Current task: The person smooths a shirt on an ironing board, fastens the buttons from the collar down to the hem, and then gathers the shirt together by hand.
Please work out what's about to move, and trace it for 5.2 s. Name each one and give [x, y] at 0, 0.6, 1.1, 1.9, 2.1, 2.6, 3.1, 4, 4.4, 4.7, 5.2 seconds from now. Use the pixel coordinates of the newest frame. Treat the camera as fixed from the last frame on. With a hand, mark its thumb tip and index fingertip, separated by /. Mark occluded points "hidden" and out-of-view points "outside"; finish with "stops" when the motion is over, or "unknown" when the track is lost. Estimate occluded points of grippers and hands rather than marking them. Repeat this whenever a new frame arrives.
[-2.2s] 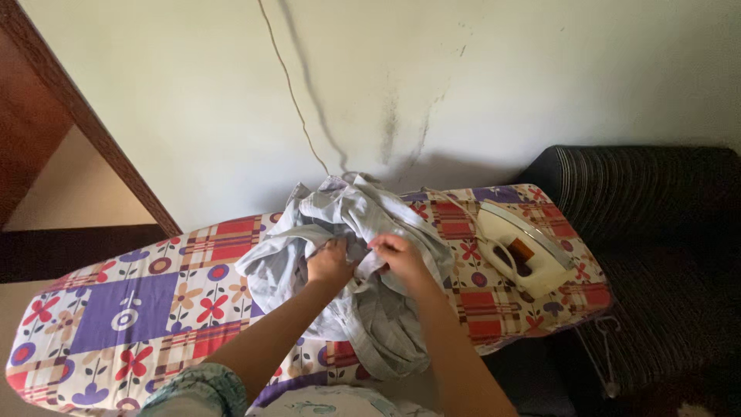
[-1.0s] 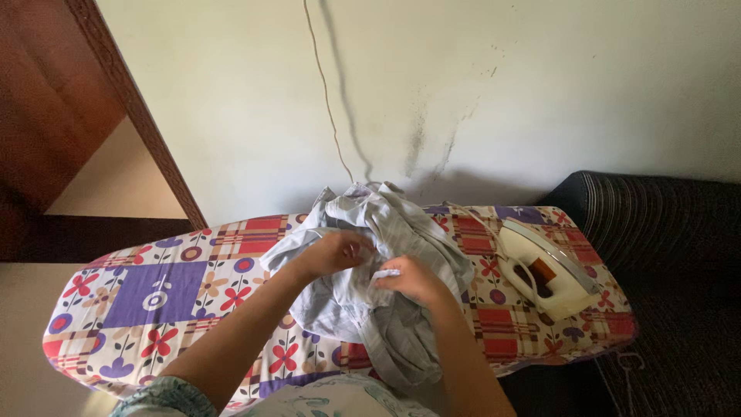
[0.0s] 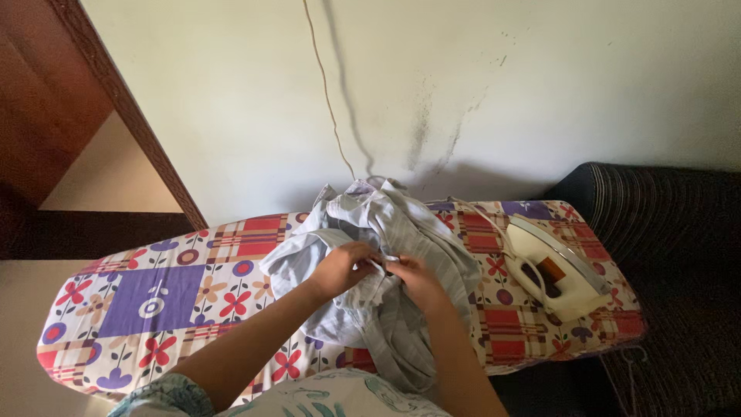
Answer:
light grey striped shirt: [370, 281] [374, 279] [373, 278] [375, 272] [375, 268] [376, 270] [374, 267] [375, 267] [376, 271] [371, 274] [369, 280]
left hand: [375, 272]/[380, 261] [369, 274]/[375, 264] [363, 268]/[362, 257] [358, 273]/[352, 275] [361, 282]/[353, 278] [363, 275]/[357, 277] [359, 276]/[349, 281] [359, 278]/[355, 281] [345, 268]/[351, 279] [347, 283]/[347, 270] [365, 253]/[367, 238]
right hand: [390, 266]/[385, 267] [382, 271]/[378, 270] [368, 276]/[367, 271] [362, 290]/[362, 281] [363, 292]/[361, 284] [362, 285]/[363, 283] [361, 285]/[363, 286] [364, 289]/[362, 283] [370, 294]/[368, 294] [378, 263]/[374, 266] [381, 243]/[374, 241]

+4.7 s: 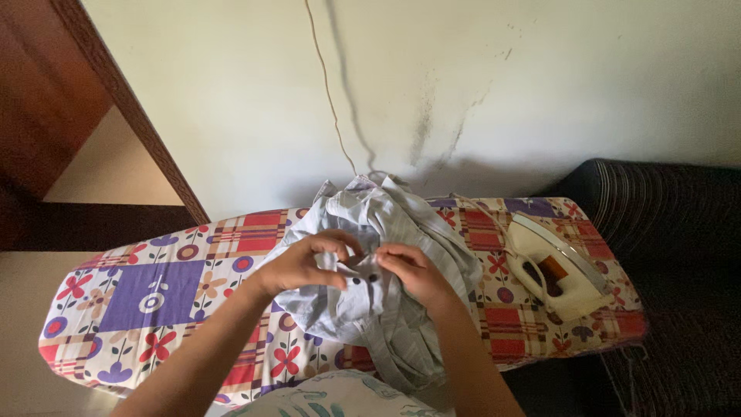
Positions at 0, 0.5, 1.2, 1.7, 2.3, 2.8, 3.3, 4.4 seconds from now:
light grey striped shirt: [370, 273] [369, 279] [363, 274] [360, 267] [366, 270] [358, 271] [357, 274] [353, 281]
left hand: [346, 284]/[346, 270] [365, 253]/[366, 238] [229, 234]/[207, 219] [336, 217]/[360, 222] [374, 277]/[362, 228] [338, 240]/[341, 224] [346, 248]/[358, 231] [360, 294]/[361, 277]
right hand: [378, 262]/[374, 264] [381, 241]/[374, 239] [438, 254]/[452, 253] [361, 315]/[350, 292] [414, 249]/[430, 219] [414, 250]/[419, 233] [367, 268]/[372, 261] [398, 227]/[395, 222]

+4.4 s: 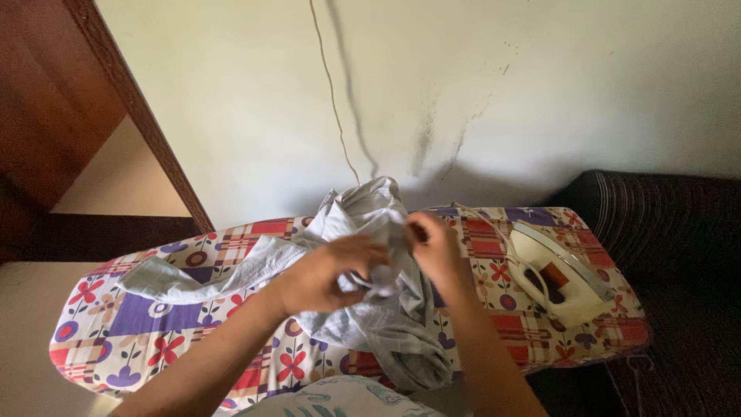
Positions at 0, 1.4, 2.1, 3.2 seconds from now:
light grey striped shirt: [361, 284] [363, 284] [388, 287] [384, 288]
left hand: [368, 295]/[370, 278] [362, 249]/[359, 248] [385, 244]/[384, 246] [383, 264]/[375, 254]
right hand: [405, 233]/[403, 228] [375, 260]/[374, 251] [400, 253]/[399, 241] [393, 262]/[384, 248]

